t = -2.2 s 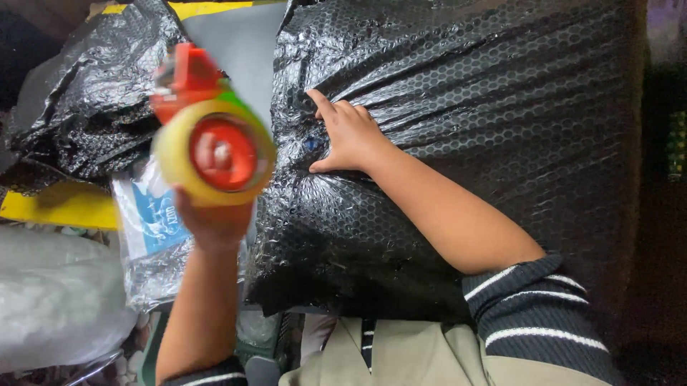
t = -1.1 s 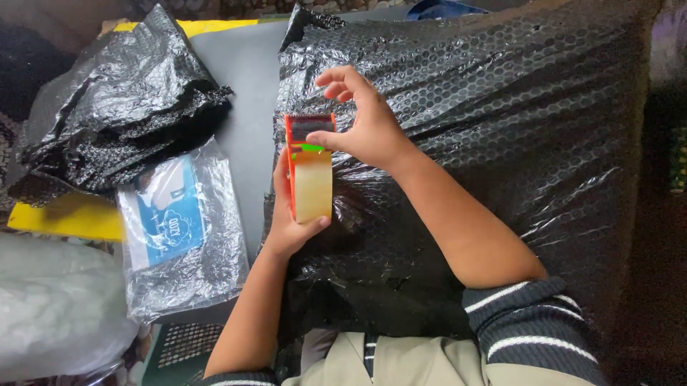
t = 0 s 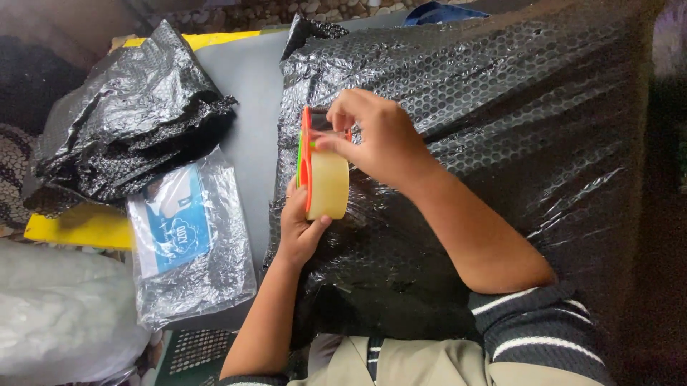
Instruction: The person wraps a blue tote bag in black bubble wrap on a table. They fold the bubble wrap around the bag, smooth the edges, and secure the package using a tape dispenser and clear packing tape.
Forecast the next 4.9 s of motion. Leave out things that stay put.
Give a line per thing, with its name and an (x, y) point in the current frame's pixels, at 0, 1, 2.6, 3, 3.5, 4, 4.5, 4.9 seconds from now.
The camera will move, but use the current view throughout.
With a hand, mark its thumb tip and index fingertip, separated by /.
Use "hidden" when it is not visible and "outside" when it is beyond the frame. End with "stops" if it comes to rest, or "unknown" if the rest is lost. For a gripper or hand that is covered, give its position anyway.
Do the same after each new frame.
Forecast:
orange tape dispenser with clear tape roll: (324, 172) (349, 199) (247, 183) (158, 219) (171, 231) stops
blue tote bag wrapped in black bubble wrap: (462, 177) (462, 177) (462, 177) (462, 177) (462, 177) (453, 166) (449, 174) (445, 179)
long strip of clear tape: hidden (385, 115) (353, 121) (350, 121) (350, 118) (335, 130) (318, 147) (294, 156)
left hand: (331, 218)/(333, 196) (349, 247)/(335, 234) (240, 218)/(249, 195) (196, 221)/(178, 237) (293, 187)/(282, 145) (311, 172)/(311, 158) (309, 170)/(310, 159) (304, 166)/(306, 167)
right hand: (323, 140)/(343, 129) (393, 73)/(425, 73) (374, 101)/(374, 107) (369, 103)/(372, 107) (367, 109)/(370, 108) (337, 138)/(349, 121) (316, 160)/(323, 123) (294, 170)/(301, 139)

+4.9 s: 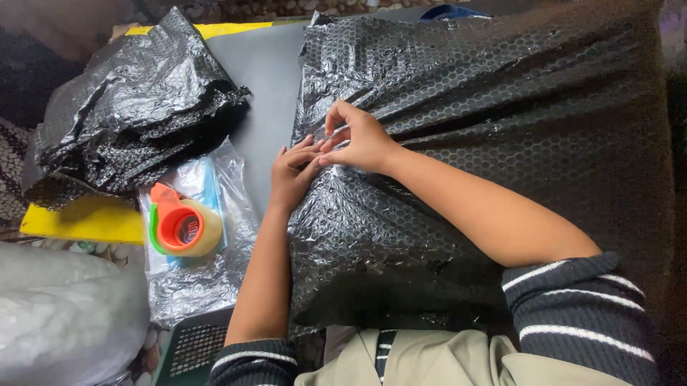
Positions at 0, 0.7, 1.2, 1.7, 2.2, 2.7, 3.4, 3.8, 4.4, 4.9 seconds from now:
long strip of clear tape: (321, 146) (325, 129) (324, 132) (323, 145) (316, 145) (320, 153) (318, 157) (318, 154) (356, 144) (356, 144)
left hand: (324, 158)/(325, 159) (302, 149)/(325, 157) (324, 158)/(327, 154) (304, 154)/(303, 165) (316, 149)/(311, 160) (316, 158)/(311, 161) (313, 155)/(285, 136) (306, 152)/(290, 140) (360, 174)/(340, 124) (360, 198)/(338, 134)
right hand: (321, 161)/(329, 129) (330, 124)/(348, 108) (332, 119)/(345, 114) (335, 139)/(349, 142) (340, 158)/(337, 153) (320, 196)/(326, 167) (318, 205)/(315, 162) (318, 193)/(326, 150) unknown

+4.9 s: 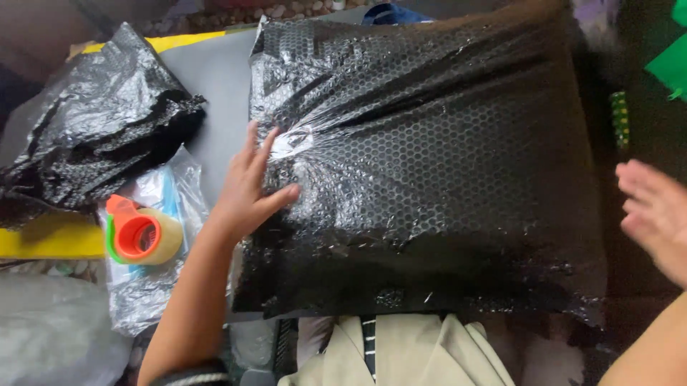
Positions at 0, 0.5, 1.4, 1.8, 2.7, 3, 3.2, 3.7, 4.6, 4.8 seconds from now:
blue tote bag wrapped in black bubble wrap: (421, 166) (415, 142) (395, 109) (395, 114) (380, 97) (389, 112) (386, 114) (371, 116) (385, 108) (385, 114)
left hand: (300, 192)/(277, 133) (296, 233)/(254, 182) (369, 192)/(361, 176) (363, 190)/(360, 181) (330, 212)/(295, 201) (384, 273)/(386, 227) (299, 147)/(284, 114) (373, 238)/(344, 199) (277, 193)/(227, 153) (284, 202)/(233, 169)
right hand: (621, 222)/(631, 166) (532, 224)/(564, 170) (419, 182)/(410, 170) (419, 186)/(419, 178) (498, 120)/(509, 86) (543, 101)/(566, 57) (487, 241)/(512, 172) (556, 148)/(533, 109) (527, 147)/(533, 109) (523, 146)/(534, 102)

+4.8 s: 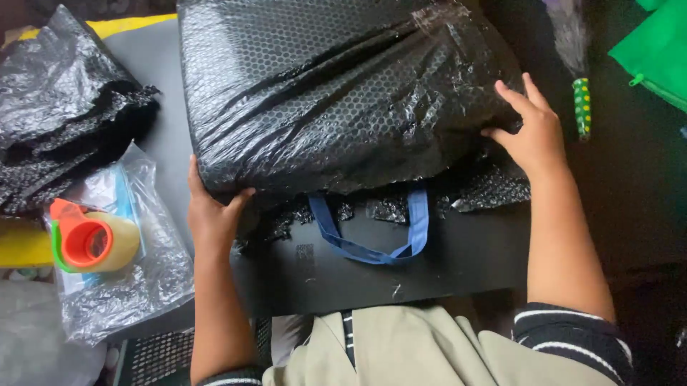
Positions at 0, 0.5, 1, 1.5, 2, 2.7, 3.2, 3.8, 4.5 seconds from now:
orange tape dispenser with clear tape roll: (93, 239) (93, 239) (93, 239) (93, 239) (90, 231) (94, 250) (396, 237) (392, 235) (385, 217)
blue tote bag wrapped in black bubble wrap: (349, 96) (346, 103) (344, 101) (341, 103) (346, 110) (322, 72) (318, 79) stops
left hand: (248, 190)/(191, 157) (240, 194)/(181, 161) (333, 190)/(334, 179) (327, 185)/(326, 166) (117, 209)/(56, 212) (111, 252)/(62, 261) (394, 284)/(368, 202) (391, 278)/(371, 227) (376, 261)/(376, 247)
right hand: (488, 130)/(498, 85) (480, 139)/(513, 89) (379, 173)/(379, 169) (387, 201)/(381, 184) (364, 197)/(355, 159) (338, 166)/(331, 140) (441, 211)/(421, 183) (411, 210)/(420, 196) (401, 215)/(409, 219)

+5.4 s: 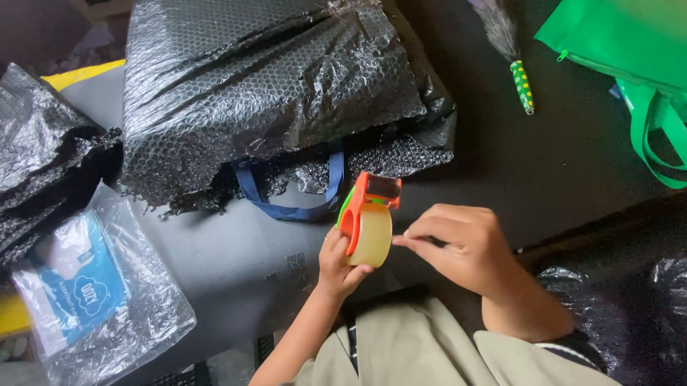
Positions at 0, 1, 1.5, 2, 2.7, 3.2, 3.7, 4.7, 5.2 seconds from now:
orange tape dispenser with clear tape roll: (368, 222) (370, 229) (366, 228) (365, 228) (361, 228) (361, 228) (363, 231) (370, 244) (373, 242)
short piece of clear tape: hidden (398, 180) (391, 188) (507, 212) (592, 235) (586, 223) (577, 226) stops
left hand: (371, 264)/(355, 251) (356, 272)/(351, 264) (353, 264)/(348, 262) (349, 265)/(351, 255) (347, 263)/(342, 259) (348, 265)/(342, 259) (352, 268)/(348, 259) (384, 291)/(370, 268) (391, 288)/(374, 271)
right hand: (402, 228)/(404, 238) (394, 160)/(403, 158) (394, 192)/(400, 193) (521, 209)/(523, 199) (583, 226)/(577, 221) (578, 221)/(589, 200) (615, 189)/(652, 181) (398, 218)/(403, 216) (408, 224)/(416, 227)

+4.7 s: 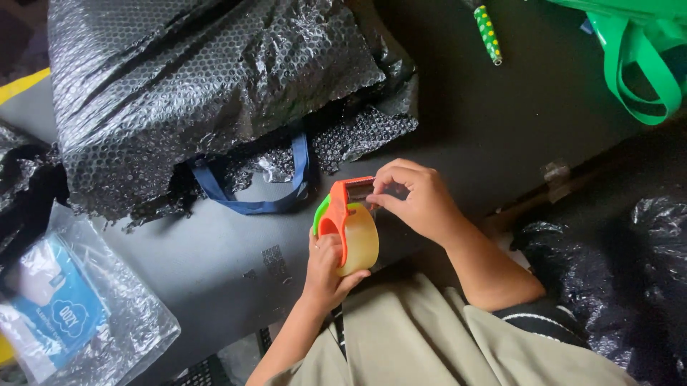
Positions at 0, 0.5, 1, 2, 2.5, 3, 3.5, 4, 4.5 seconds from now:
short piece of clear tape: hidden hidden hidden hidden hidden hidden (373, 234) (367, 167) (367, 175)
right hand: (371, 198)/(375, 195) (381, 203)/(389, 205) (385, 207)/(399, 202) (477, 150)/(488, 140) (362, 199)/(366, 198) (361, 224)/(374, 225) (383, 224)/(397, 238) (353, 148)/(371, 136) (361, 167)/(375, 164)

